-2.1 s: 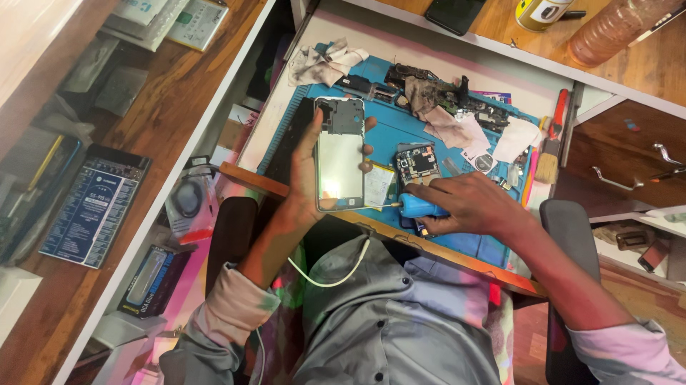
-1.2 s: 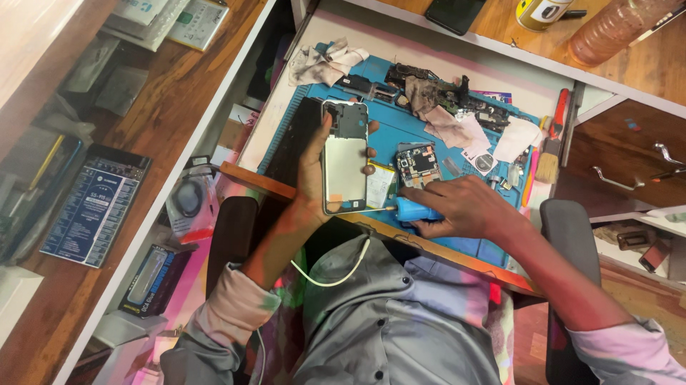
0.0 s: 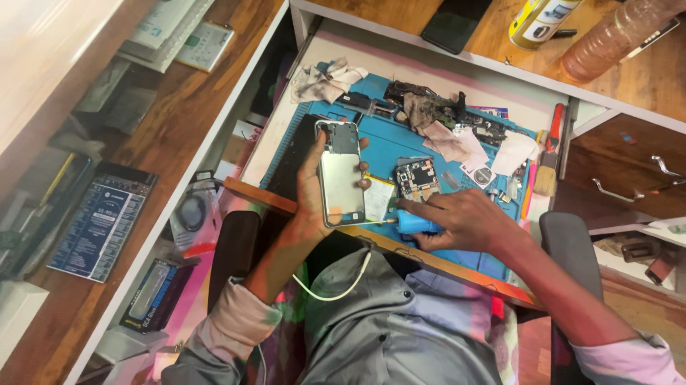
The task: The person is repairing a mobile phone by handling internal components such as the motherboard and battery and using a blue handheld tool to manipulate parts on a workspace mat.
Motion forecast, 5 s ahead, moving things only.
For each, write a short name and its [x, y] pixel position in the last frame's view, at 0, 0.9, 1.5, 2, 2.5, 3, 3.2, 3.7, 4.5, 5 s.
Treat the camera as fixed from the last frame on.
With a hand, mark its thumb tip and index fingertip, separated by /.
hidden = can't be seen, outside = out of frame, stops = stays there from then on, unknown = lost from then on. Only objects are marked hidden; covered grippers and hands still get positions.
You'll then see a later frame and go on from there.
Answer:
phone frame with silver plate: [341, 173] [329, 168] [336, 171] [338, 176] [341, 169] [339, 163] [340, 162] [339, 160] [333, 158] [336, 155]
blue handheld rotary tool: [417, 221] [408, 223] [411, 226] [427, 196] [448, 174] [433, 196] [434, 199] [427, 203] [413, 213] [419, 208]
left hand: [318, 136]/[343, 124] [299, 130]/[330, 123] [309, 132]/[341, 131] [313, 138]/[345, 138] [330, 142]/[351, 140] [322, 135]/[357, 134] [321, 134]/[359, 136] [320, 135]/[356, 141] [311, 134]/[345, 136] [317, 135]/[355, 134]
right hand: [417, 237]/[399, 205] [399, 236]/[396, 212] [400, 235]/[396, 214] [417, 208]/[421, 186] [435, 182]/[448, 151] [424, 212]/[424, 175] [428, 217]/[425, 178] [422, 220]/[417, 184] [412, 228]/[402, 197] [421, 220]/[408, 189]

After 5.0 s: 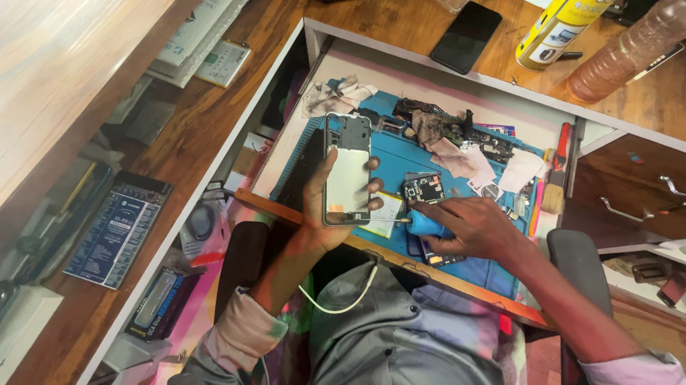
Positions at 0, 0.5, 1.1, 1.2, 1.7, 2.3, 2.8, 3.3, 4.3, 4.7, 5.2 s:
phone frame with silver plate: [347, 170] [345, 170] [347, 170] [347, 171] [356, 173] [358, 176] [368, 181] [380, 189] [372, 188] [357, 176] [373, 179]
blue handheld rotary tool: [427, 222] [425, 223] [425, 226] [424, 226] [418, 233] [421, 227] [428, 214] [440, 207] [431, 216] [423, 229] [474, 192]
left hand: [330, 150]/[365, 150] [329, 152]/[360, 152] [331, 152]/[361, 156] [331, 152]/[362, 156] [325, 156]/[368, 159] [334, 157]/[371, 170] [340, 168]/[385, 181] [367, 184]/[387, 166] [352, 178]/[391, 176] [323, 159]/[373, 164] [378, 170]/[357, 133]
right hand: [429, 234]/[416, 204] [427, 236]/[415, 208] [427, 236]/[412, 211] [425, 237]/[412, 212] [418, 245]/[404, 218] [418, 240]/[408, 207] [420, 230]/[419, 192] [432, 224]/[432, 183] [427, 233]/[424, 195] [419, 240]/[414, 206] [439, 209]/[476, 191]

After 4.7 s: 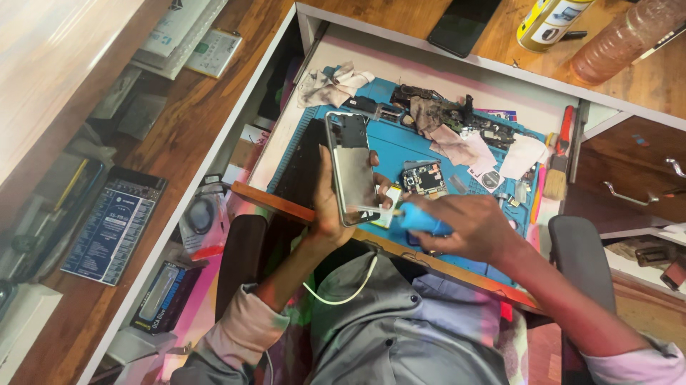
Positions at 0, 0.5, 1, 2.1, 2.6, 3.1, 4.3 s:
phone frame with silver plate: [353, 168] [372, 170] [379, 179] [384, 182] [380, 183] [384, 170] [384, 170]
blue handheld rotary tool: [421, 220] [473, 182] [446, 196] [463, 175] [467, 177] [466, 195] [469, 194]
phone chassis with motherboard: [427, 191] [427, 191] [434, 203] [466, 162] [463, 171] [474, 165] [474, 165]
left hand: [318, 150]/[369, 154] [374, 160]/[352, 123] [385, 180]/[362, 128] [401, 197]/[396, 165] [403, 203]/[398, 172] [407, 224]/[404, 201] [405, 207]/[398, 203]
right hand: [417, 232]/[411, 198] [437, 200]/[475, 180] [420, 224]/[458, 184] [444, 188]/[488, 171] [448, 183]/[487, 167] [455, 216]/[472, 192] [453, 212]/[473, 189]

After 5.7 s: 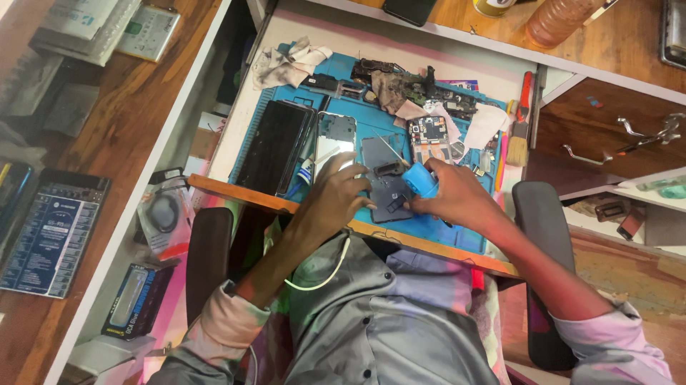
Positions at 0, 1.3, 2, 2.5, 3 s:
blue handheld rotary tool: [421, 181] [439, 162] [427, 167] [431, 163] [430, 162]
dark blue phone back cover: [387, 181] [405, 157] stops
left hand: [369, 206]/[367, 192] [374, 204]/[371, 174] [375, 201]/[374, 174] [375, 197]/[376, 174] [393, 200]/[392, 170]
right hand: [411, 206]/[421, 184] [426, 182]/[443, 152] [417, 184]/[431, 158] stops

